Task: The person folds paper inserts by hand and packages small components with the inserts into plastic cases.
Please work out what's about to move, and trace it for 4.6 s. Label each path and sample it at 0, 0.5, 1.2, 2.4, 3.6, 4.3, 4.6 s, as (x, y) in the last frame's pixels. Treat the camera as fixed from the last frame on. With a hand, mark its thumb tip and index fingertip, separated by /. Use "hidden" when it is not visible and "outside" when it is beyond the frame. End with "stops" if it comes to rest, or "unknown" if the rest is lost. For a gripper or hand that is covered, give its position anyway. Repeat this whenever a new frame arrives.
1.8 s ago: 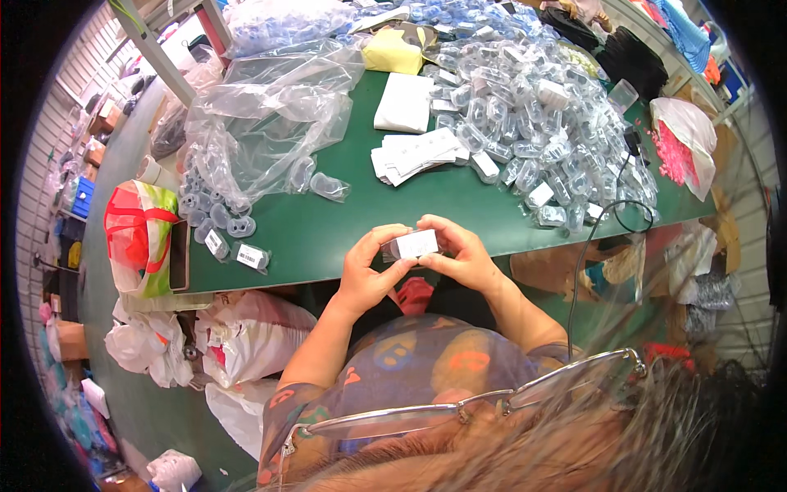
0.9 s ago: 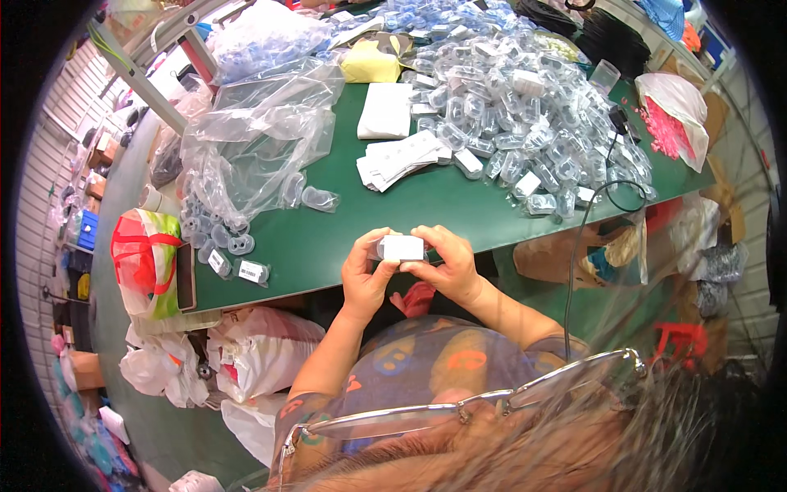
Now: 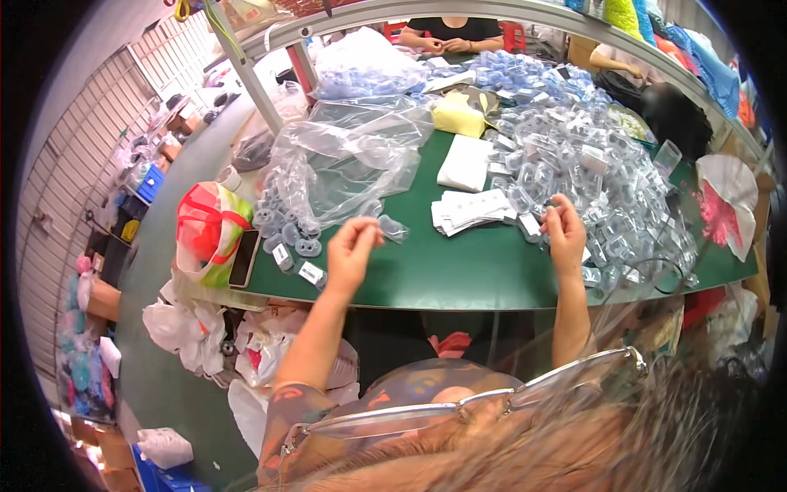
clear plastic case with small components: (392, 229) (395, 236) (401, 249) hidden (398, 262) stops
left hand: (372, 229)/(377, 225) (399, 248)/(397, 224) (425, 272)/(416, 258) (455, 224)/(457, 212) (442, 245)/(451, 215) (456, 238)/(450, 219) (457, 237)/(450, 218)
right hand: (551, 210)/(557, 195) (525, 228)/(524, 221) (459, 222)/(465, 214) (478, 205)/(480, 202) (477, 197)/(479, 192) (475, 206)/(482, 193) (480, 203)/(486, 193)

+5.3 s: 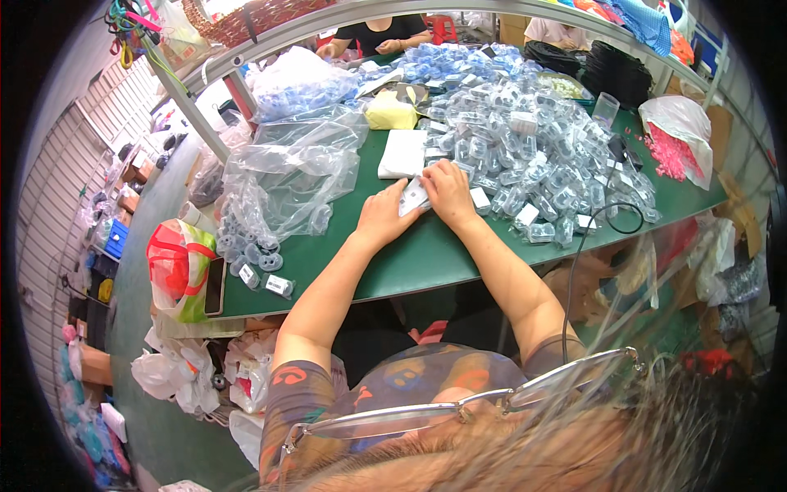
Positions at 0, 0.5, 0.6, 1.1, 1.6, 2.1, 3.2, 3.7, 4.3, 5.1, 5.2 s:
white printed paper insert: hidden (442, 163) (424, 192) (430, 239) (380, 225) (423, 241) (412, 267) (412, 282) (404, 278) (409, 270) (409, 269)
small bunch of white paper inserts: hidden (442, 180) (433, 212) (429, 258) (397, 249) (423, 260) (435, 237) stops
loose stack of white printed paper inserts: (414, 197) (414, 200) (391, 209) stops
left hand: (421, 210)/(406, 183) (419, 209)/(402, 178) (424, 232)/(403, 200) (414, 259)/(409, 257) (362, 251)/(360, 252) (405, 262)/(401, 260) (384, 252)/(423, 259) (404, 262)/(407, 249) (393, 260)/(397, 254) (399, 268)/(404, 256) (401, 269)/(404, 257)
right hand: (425, 179)/(428, 176) (472, 152)/(470, 153) (452, 173)/(451, 173) (442, 233)/(440, 215) (439, 233)/(437, 225) (439, 245)/(428, 230) (442, 266)/(435, 261) (427, 296)/(423, 294) (425, 293)/(422, 290) (424, 273)/(432, 270) (423, 273)/(432, 271)

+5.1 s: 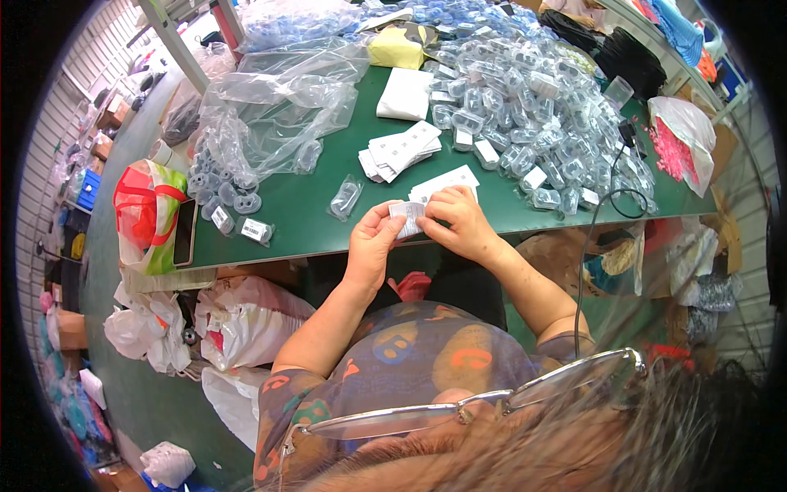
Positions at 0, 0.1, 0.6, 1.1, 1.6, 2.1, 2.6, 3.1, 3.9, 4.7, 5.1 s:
white printed paper insert: (407, 219) (407, 219) (407, 218) (411, 220) (418, 209) (415, 211) (430, 205) (416, 222) (415, 221) (418, 225) (422, 229)
left hand: (396, 216)/(402, 204) (399, 217)/(402, 204) (399, 216)/(402, 203) (399, 220)/(404, 206) (408, 220)/(412, 208) (423, 225)/(428, 229) (402, 231)/(436, 247) (406, 224)/(425, 215) (413, 226)/(426, 218) (411, 218)/(415, 226) (416, 219)/(426, 237)
right hand: (424, 224)/(433, 222) (423, 225)/(432, 223) (420, 221)/(427, 213) (421, 217)/(422, 205) (428, 207)/(428, 199) (431, 201)/(431, 190) (437, 206)/(441, 194) (431, 231)/(435, 221) (429, 219)/(435, 213) (423, 213)/(424, 221) (424, 210)/(423, 223)

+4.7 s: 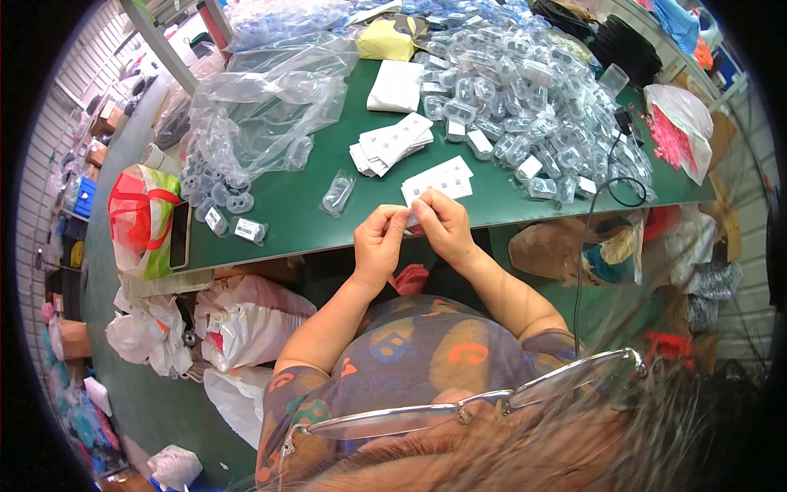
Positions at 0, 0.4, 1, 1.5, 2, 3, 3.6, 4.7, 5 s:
clear plastic case with small components: (337, 193) (337, 193) (337, 193) (337, 193) (337, 193) (337, 193) (337, 193) (339, 195) (358, 208)
white printed paper insert: (411, 219) (415, 223) (405, 203) (403, 216) (402, 221) (400, 227) (407, 224) (424, 221) (432, 205)
left hand: (404, 212)/(408, 220) (409, 213)/(420, 230) (426, 232)/(428, 248) (405, 223)/(418, 246) (405, 229)/(404, 215) (390, 226)/(394, 221) (396, 230)/(400, 227) (348, 202)/(331, 182) (337, 199)/(355, 196)
right hand: (416, 206)/(417, 215) (416, 203)/(416, 217) (420, 188)/(413, 191) (417, 206)/(406, 182) (440, 192)/(422, 203) (409, 227)/(410, 219) (417, 213)/(409, 212) (435, 225)/(430, 218) (444, 210)/(437, 200)

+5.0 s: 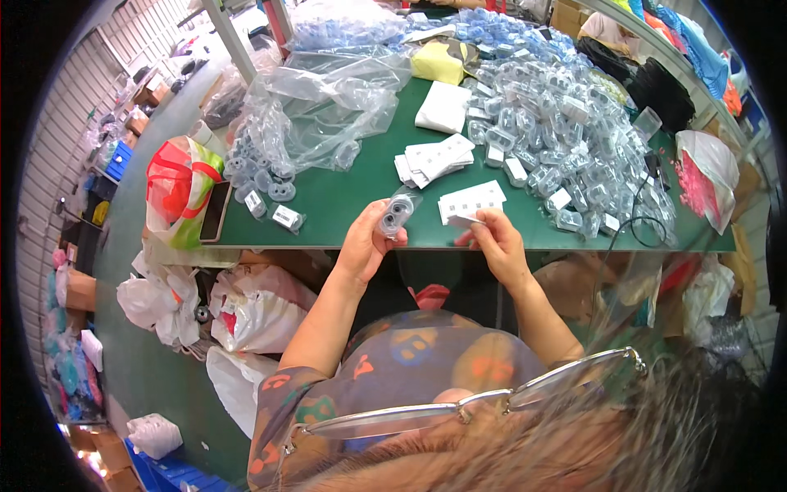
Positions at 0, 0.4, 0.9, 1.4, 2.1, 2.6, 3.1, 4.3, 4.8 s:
clear plastic case with small components: (396, 214) (398, 218) (397, 215) (400, 210) (401, 205) (409, 202) (408, 206) (414, 201) (420, 208)
white printed paper insert: (465, 221) (443, 198) (428, 229) (427, 225) (426, 220) (435, 211) (429, 219) (437, 214) (436, 221)
left hand: (377, 203)/(394, 202) (388, 216)/(393, 204) (392, 211)/(392, 199) (409, 208)/(402, 192) (405, 201)/(399, 186) (419, 203)/(423, 196) (414, 206)/(413, 192) (422, 203)/(420, 188) (440, 213)/(431, 197)
right hand: (475, 227)/(470, 217) (456, 204)/(450, 195) (442, 226)/(433, 218) (438, 225)/(432, 215) (438, 220)/(433, 210) (447, 218)/(442, 208) (442, 224)/(436, 217) (451, 220)/(444, 211) (448, 226)/(442, 215)

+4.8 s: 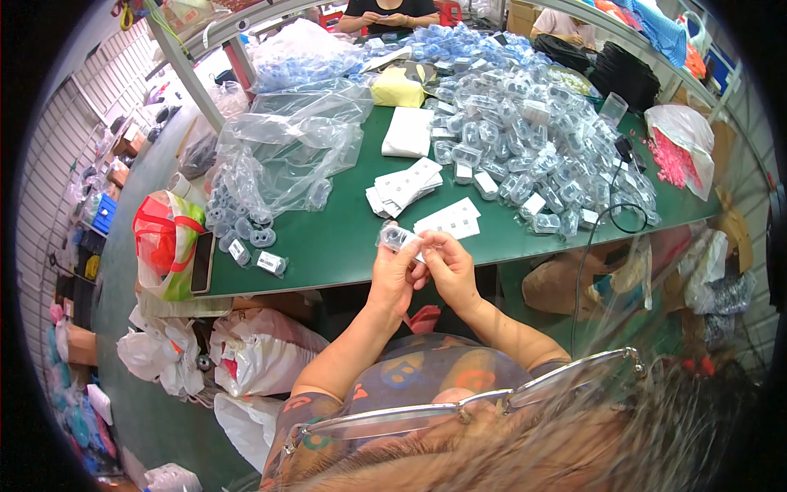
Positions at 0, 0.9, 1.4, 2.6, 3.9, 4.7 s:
clear plastic case with small components: (396, 237) (395, 237) (393, 246) (385, 245) (381, 243) (385, 248)
white printed paper insert: (413, 247) (404, 242) (398, 250) (387, 248) stops
left hand: (415, 240)/(406, 225) (410, 243)/(402, 223) (367, 229)/(390, 220) (355, 232)/(381, 227) (356, 230)/(375, 225) (361, 234)/(379, 228)
right hand: (425, 250)/(419, 241) (419, 254)/(416, 268) (418, 265)/(417, 257) (403, 263)/(407, 256) (397, 259)/(400, 245) (405, 259)/(404, 248)

